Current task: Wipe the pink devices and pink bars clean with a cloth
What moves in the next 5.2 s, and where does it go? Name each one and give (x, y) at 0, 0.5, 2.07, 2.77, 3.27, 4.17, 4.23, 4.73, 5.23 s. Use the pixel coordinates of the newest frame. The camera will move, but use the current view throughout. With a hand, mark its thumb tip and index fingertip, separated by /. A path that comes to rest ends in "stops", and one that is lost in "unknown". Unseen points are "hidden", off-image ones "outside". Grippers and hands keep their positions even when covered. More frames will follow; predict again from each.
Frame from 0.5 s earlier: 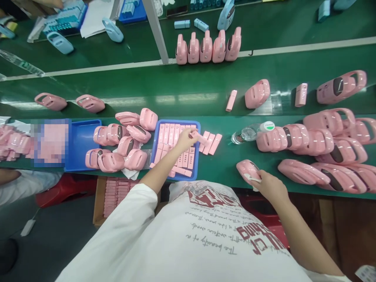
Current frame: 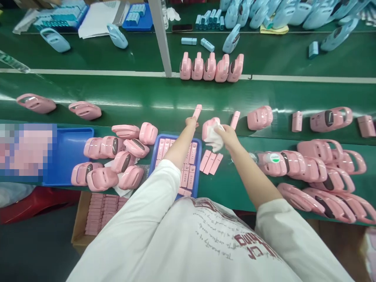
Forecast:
white cloth: (214, 136) (218, 124) (248, 193) (266, 192) (224, 195) (232, 188) (234, 189) (246, 204) (248, 202)
pink bar: (197, 113) (230, 123) stops
pink device with handle: (210, 128) (211, 114) (246, 121) stops
pink bar: hidden hidden hidden (225, 194) (224, 177) (213, 178) stops
left hand: (195, 116)/(197, 117) (169, 159)/(164, 154) unknown
right hand: (214, 128)/(216, 129) (216, 120)/(217, 116) (259, 189)/(255, 184) (285, 198)/(269, 185) (232, 202)/(228, 203) (241, 182)/(236, 181) (245, 184)/(239, 182) (258, 199)/(251, 197) (261, 198)/(255, 196)

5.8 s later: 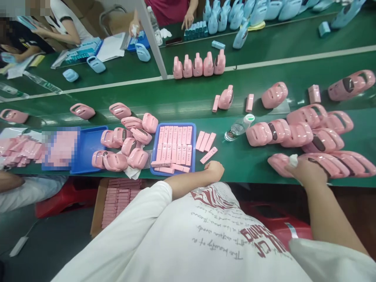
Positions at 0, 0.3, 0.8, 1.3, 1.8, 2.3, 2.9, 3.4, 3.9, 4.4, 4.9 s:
white cloth: (293, 161) (248, 154) (196, 104) (213, 149) (217, 163) (209, 118) (195, 102) (202, 101) (247, 117) (288, 111) (298, 117)
pink bar: (209, 155) (209, 155) (209, 155) (209, 155) (220, 150) (210, 103) hidden hidden (221, 100) stops
pink bar: hidden hidden (175, 143) (154, 135) (164, 132) (160, 130) (169, 135) (182, 151) (181, 151) (188, 145) (184, 140)
pink device with handle: (284, 165) (232, 153) (190, 103) (198, 102) stops
clear plastic bottle: (239, 128) (239, 128) (239, 128) (239, 128) (239, 128) (239, 128) (239, 128) (239, 128) (235, 133) (250, 126) (271, 119)
right hand: (282, 165)/(293, 167) (237, 149)/(240, 149) (190, 98)/(192, 98) (203, 143)/(206, 145) (210, 155)/(212, 154) (202, 112)/(204, 106) (196, 100)/(188, 96) (203, 97)/(200, 105) (247, 121)/(248, 118) (296, 111)/(290, 105) (309, 123)/(312, 110)

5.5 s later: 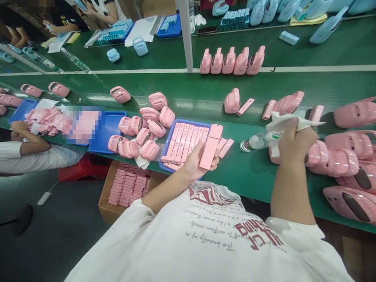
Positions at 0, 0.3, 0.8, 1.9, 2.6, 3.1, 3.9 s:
white cloth: (288, 123) (211, 138) (213, 157) (235, 166) (220, 136) (221, 138) (306, 129)
pink bar: (211, 146) (209, 159) hidden (230, 153) stops
pink device with handle: (157, 100) (157, 100) (157, 100) (163, 98) (173, 90) (202, 152) (208, 176)
left hand: (203, 137)/(220, 144) (195, 135)/(221, 142) (195, 137)/(220, 150) (170, 98)/(166, 94) (164, 90)/(171, 84) (198, 141)/(205, 138) (215, 163)/(219, 162)
right hand: (288, 120)/(279, 125) (211, 157)/(204, 148) (207, 175)/(203, 165) (241, 164)/(240, 168) (234, 130)/(229, 132) (220, 145)/(215, 138) (339, 130)/(323, 121)

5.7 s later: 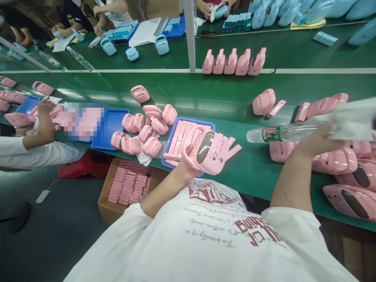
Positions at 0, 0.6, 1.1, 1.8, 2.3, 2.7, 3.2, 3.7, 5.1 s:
white cloth: (352, 120) (283, 107) (224, 135) (223, 150) (231, 136) (228, 127) (223, 138) (246, 123) hidden
clear plastic bottle: (288, 132) (261, 134) (266, 131) stops
pink device with handle: (206, 150) (216, 151) (213, 152) (209, 145) (217, 152) (210, 142) (216, 136) (220, 137) (218, 148)
left hand: (195, 142)/(210, 143) (211, 146)/(218, 140) (209, 140)/(216, 136) (209, 139)/(220, 140) (208, 138)/(220, 142) (199, 136)/(204, 134) (199, 135)/(215, 137) (204, 137)/(215, 138) (207, 147)/(209, 134)
right hand: (328, 124)/(336, 118) (281, 110)/(271, 118) (226, 152)/(217, 132) (219, 159)/(220, 138) (223, 135)/(214, 135) (230, 134)/(221, 132) (211, 151)/(210, 137) (239, 136)/(227, 125) (230, 141)/(215, 138)

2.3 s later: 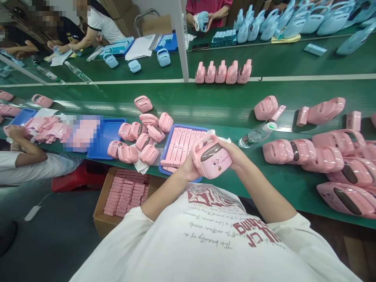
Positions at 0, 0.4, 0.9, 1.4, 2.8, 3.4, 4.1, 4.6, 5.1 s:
white cloth: (224, 141) (221, 132) (217, 143) (237, 128) hidden (233, 176) (222, 155) (207, 123) (214, 129)
pink bar: hidden hidden hidden hidden hidden (228, 156) (223, 139) (203, 113) (206, 112)
pink device with handle: (212, 157) (206, 148) (210, 141) (214, 142) (213, 153) (204, 154) (189, 107) (195, 110) (195, 110)
pink device with handle: (143, 103) (143, 103) (143, 103) (143, 103) (143, 103) (143, 103) (143, 103) (143, 103) (141, 54)
left hand: (203, 144)/(214, 147) (194, 141)/(199, 140) (194, 141)/(210, 142) (199, 143)/(210, 143) (201, 152)/(203, 139) (204, 157)/(196, 146) (194, 108)/(186, 107) (174, 101)/(168, 97) (163, 96)/(163, 93)
right hand: (216, 140)/(208, 140) (223, 139)/(215, 137) (207, 156)/(204, 143) (231, 140)/(220, 130) (223, 145)/(210, 143) (223, 158)/(234, 151) (222, 139)/(228, 135) (203, 115)/(206, 116) (221, 122)/(219, 122)

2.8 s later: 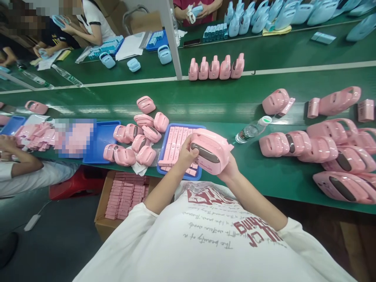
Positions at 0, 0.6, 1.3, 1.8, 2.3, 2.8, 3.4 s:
white cloth: hidden (232, 173) (220, 152) (203, 121) (209, 126) (200, 127) (224, 137)
pink bar: hidden (226, 152) (220, 136) (199, 110) stops
pink device with handle: (210, 151) (201, 152) (184, 105) (190, 108) stops
pink device with handle: (146, 104) (146, 104) (146, 104) (146, 104) (157, 95) (197, 140) (196, 146)
left hand: (197, 151)/(199, 138) (201, 155)/(193, 145) (189, 106)/(180, 105) (169, 101)/(162, 97) (157, 96)/(156, 93) (190, 134)/(184, 125) (199, 152)/(189, 134)
right hand: (219, 143)/(206, 142) (221, 155)/(231, 147) (219, 136)/(224, 131) (198, 113)/(202, 113) (216, 119)/(214, 119) (204, 134)/(198, 134) (238, 124)/(231, 136)

